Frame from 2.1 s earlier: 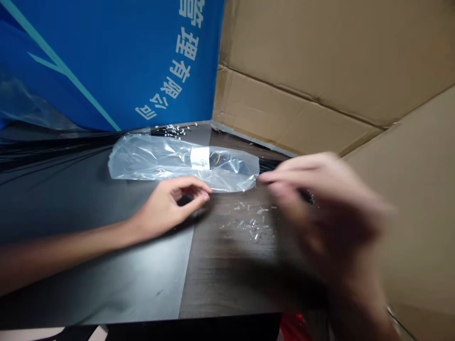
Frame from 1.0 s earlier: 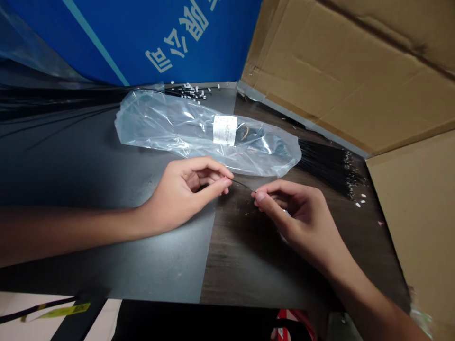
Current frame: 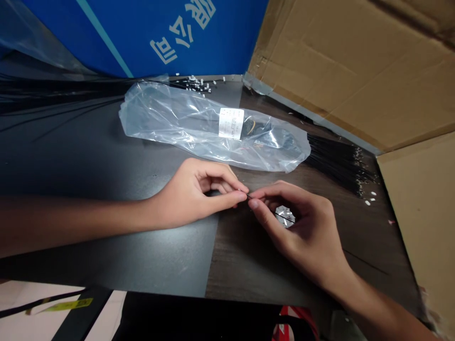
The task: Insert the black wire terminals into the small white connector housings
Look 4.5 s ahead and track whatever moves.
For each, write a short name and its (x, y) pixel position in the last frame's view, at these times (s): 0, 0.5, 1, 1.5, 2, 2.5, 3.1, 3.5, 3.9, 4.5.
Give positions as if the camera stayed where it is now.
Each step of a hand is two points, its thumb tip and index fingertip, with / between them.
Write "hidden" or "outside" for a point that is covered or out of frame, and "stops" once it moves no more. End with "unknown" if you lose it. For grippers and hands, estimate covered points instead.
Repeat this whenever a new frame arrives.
thin black wire with terminal: (291, 221) (303, 228) (305, 231) (304, 232) (303, 232) (302, 233) (302, 233) (301, 233) (302, 234) (297, 235)
small white connector housing: (240, 188) (247, 197) (247, 195) (246, 197) (247, 198) (248, 196) (248, 198) (248, 199) (248, 202) (249, 205)
left hand: (245, 200)/(247, 197) (246, 205)/(255, 196) (245, 203)/(254, 194) (243, 200)/(248, 200) (247, 203)/(252, 199) (247, 202)/(247, 200) (247, 204)/(247, 202) (249, 206)/(250, 203) (247, 206)/(251, 204) (248, 212)/(250, 212)
right hand: (252, 206)/(250, 204) (256, 207)/(258, 214) (254, 215)/(260, 218) (253, 209)/(259, 217) (252, 211)/(258, 217) (249, 209)/(258, 220) (248, 211)/(258, 221) (250, 211)/(259, 221) (250, 213)/(255, 220) (245, 218)/(255, 224)

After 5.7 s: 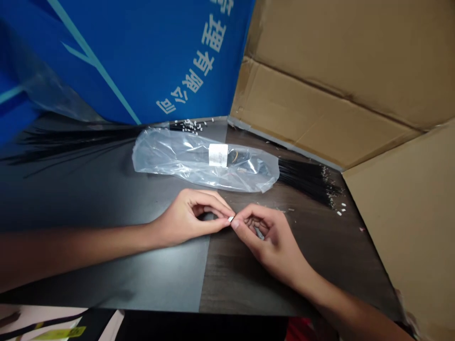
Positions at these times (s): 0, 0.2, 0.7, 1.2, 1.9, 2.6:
thin black wire with terminal: (270, 244) (272, 237) hidden hidden (100, 132) hidden
small white connector housing: (230, 219) (224, 199) (168, 97) outside hidden hidden
left hand: (229, 224)/(236, 220) (227, 204)/(228, 200) unknown
right hand: (231, 223)/(232, 232) (237, 221)/(232, 211) (247, 220)/(245, 203) (239, 206)/(220, 187) (249, 203)/(233, 205) (245, 206)/(231, 204)

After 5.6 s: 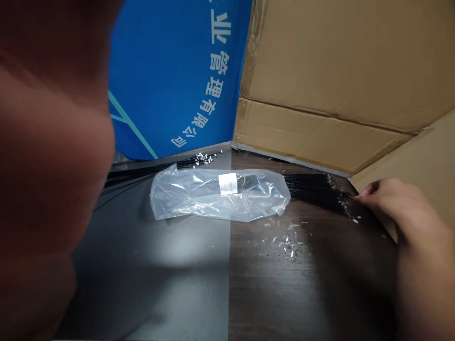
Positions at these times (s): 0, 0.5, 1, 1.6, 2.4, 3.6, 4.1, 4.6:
small white connector housing: hidden hidden (283, 203) (254, 218) (256, 224) (256, 225) (257, 225) (254, 221)
right hand: (358, 210)/(361, 206) (347, 190)/(350, 189) (282, 207)/(285, 202) (284, 203)/(282, 198) (351, 201)/(346, 195) (383, 165)/(384, 163) unknown

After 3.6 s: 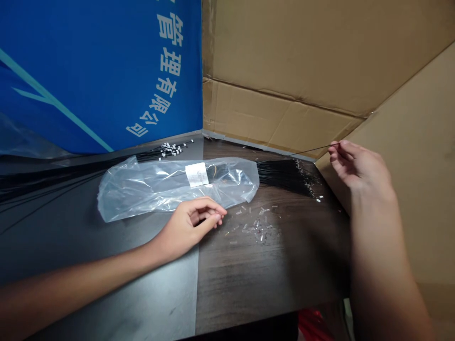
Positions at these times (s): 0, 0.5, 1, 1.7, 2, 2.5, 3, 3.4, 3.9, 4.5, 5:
thin black wire with terminal: (288, 155) hidden hidden (256, 222) (258, 225) (263, 230) (265, 232) hidden hidden hidden (258, 227)
left hand: (222, 216)/(227, 217) (224, 222)/(228, 216) (223, 218)/(226, 211) (222, 218)/(224, 213) (222, 221)/(224, 214) (225, 219)/(227, 211) (224, 218)/(227, 211) (224, 222)/(228, 214) (224, 224)/(228, 220) (224, 226)/(227, 220) (222, 219)/(226, 212)

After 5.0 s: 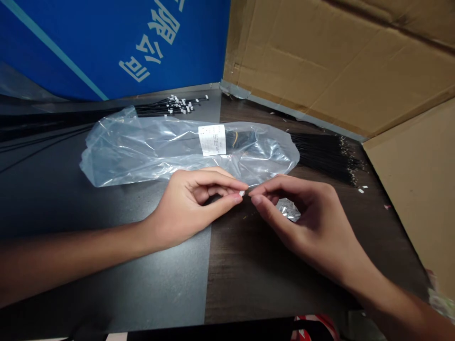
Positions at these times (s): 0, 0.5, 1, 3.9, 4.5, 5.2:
thin black wire with terminal: (297, 217) (297, 225) (296, 230) hidden hidden hidden
small white connector housing: (242, 193) (245, 202) (246, 208) hidden hidden hidden
small white connector housing: (365, 187) (365, 187) (365, 187) hidden (415, 124) (306, 182)
left hand: (244, 200)/(250, 191) (244, 205)/(251, 201) (245, 209)/(252, 209) (157, 82)/(165, 66) (274, 211)/(271, 207) (259, 208)/(249, 204)
right hand: (255, 206)/(248, 204) (252, 215)/(255, 222) (250, 224)/(258, 225) (378, 173)/(387, 172) (382, 150)/(369, 127) (286, 197)/(282, 183)

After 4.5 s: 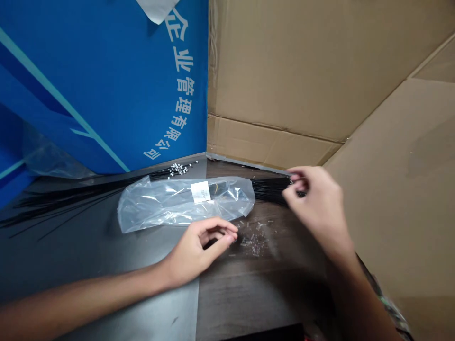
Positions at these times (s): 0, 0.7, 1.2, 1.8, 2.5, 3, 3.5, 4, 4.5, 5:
thin black wire with terminal: hidden hidden hidden (279, 177) (273, 177) (325, 171) (295, 198) (252, 238) (250, 240) (254, 240)
small white connector housing: (292, 180) (254, 216) (229, 239) (233, 240) (207, 192) (206, 192) (212, 218) (212, 238) (212, 238) (214, 235)
left hand: (233, 232)/(236, 232) (229, 233)/(226, 234) (232, 238)/(228, 240) (235, 240)/(230, 241) (207, 193)/(206, 195) (205, 195)/(206, 197) (211, 216)/(212, 219) (215, 239)/(217, 241) (215, 237)/(218, 240) (215, 236)/(218, 234)
right hand: (291, 192)/(284, 179) (240, 223)/(240, 216) (314, 207)/(313, 205) (328, 166)/(327, 167) (325, 168)/(325, 167) (387, 156)/(388, 163) unknown

